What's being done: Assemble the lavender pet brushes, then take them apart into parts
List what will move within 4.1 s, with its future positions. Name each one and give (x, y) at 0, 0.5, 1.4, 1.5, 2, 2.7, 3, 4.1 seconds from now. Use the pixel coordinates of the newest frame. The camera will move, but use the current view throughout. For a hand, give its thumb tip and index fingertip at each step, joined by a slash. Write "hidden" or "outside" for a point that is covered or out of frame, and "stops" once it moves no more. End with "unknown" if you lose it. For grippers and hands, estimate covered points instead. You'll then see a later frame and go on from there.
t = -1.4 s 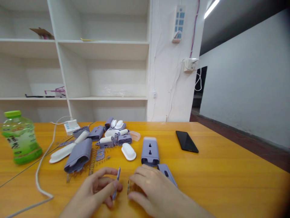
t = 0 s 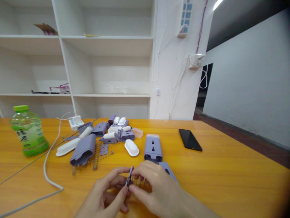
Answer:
small flat lavender plastic plate: (129, 179) (128, 179) (127, 179) (127, 178) (127, 177) (124, 180) (121, 181) (126, 177)
metal coil spring: (139, 180) (138, 180) (135, 181) (135, 181) (134, 180) (130, 184) (127, 185) hidden
left hand: (132, 187)/(133, 172) (130, 187)/(132, 171) (126, 191)/(135, 174) (126, 190)/(134, 172) (125, 192)/(133, 169) (123, 188)/(131, 171) stops
right hand: (133, 188)/(130, 182) (132, 188)/(129, 181) (132, 188)/(129, 184) (132, 187)/(129, 184) (133, 185)/(130, 185) (130, 189)/(127, 187) (128, 189)/(126, 187) (131, 187)/(126, 183)

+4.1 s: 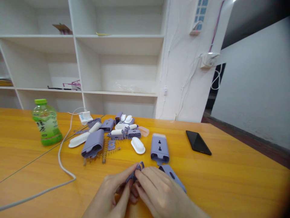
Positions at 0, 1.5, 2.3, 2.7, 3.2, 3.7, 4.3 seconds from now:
small flat lavender plastic plate: (135, 173) (136, 172) (134, 178) (129, 178) (132, 175) (135, 174) (136, 172)
left hand: (134, 183)/(142, 164) (132, 182)/(141, 166) (135, 187)/(145, 170) (134, 182)/(141, 170) (137, 182)/(142, 164) (136, 182)/(140, 161) (134, 181)/(139, 160)
right hand: (141, 182)/(135, 178) (141, 183)/(139, 180) (138, 184)/(137, 186) (142, 187)/(133, 174) (145, 183)/(136, 171) stops

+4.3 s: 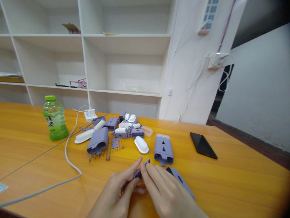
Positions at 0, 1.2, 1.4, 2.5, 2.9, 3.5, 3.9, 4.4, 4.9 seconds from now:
small flat lavender plastic plate: (141, 171) (140, 171) (141, 171) (140, 168) (142, 168) (143, 169) (141, 173) (134, 175) (133, 170)
left hand: (139, 180)/(143, 159) (140, 181)/(144, 159) (139, 181)/(144, 161) (138, 178)/(144, 159) (136, 182)/(145, 162) (137, 184)/(147, 164) (138, 186)/(148, 167) (135, 182)/(139, 182) (133, 176)/(137, 177)
right hand: (152, 183)/(141, 169) (154, 185)/(143, 171) (153, 184)/(143, 179) (147, 185)/(141, 180) (151, 176)/(143, 178) (152, 179)/(144, 179) (150, 177)/(142, 179) (142, 185)/(134, 172) (142, 188)/(135, 168)

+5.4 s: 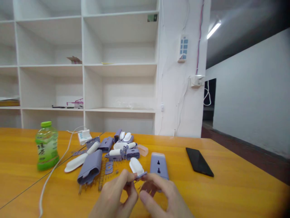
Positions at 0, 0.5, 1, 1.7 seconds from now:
small flat lavender plastic plate: (140, 177) (164, 155) (159, 156) (163, 160)
left hand: (132, 184)/(136, 182) (155, 162)/(162, 160) (150, 170)/(160, 160) (155, 178)/(158, 157)
right hand: (141, 196)/(139, 179) (163, 160)/(158, 159) (159, 165)/(153, 160) (159, 170)/(157, 151)

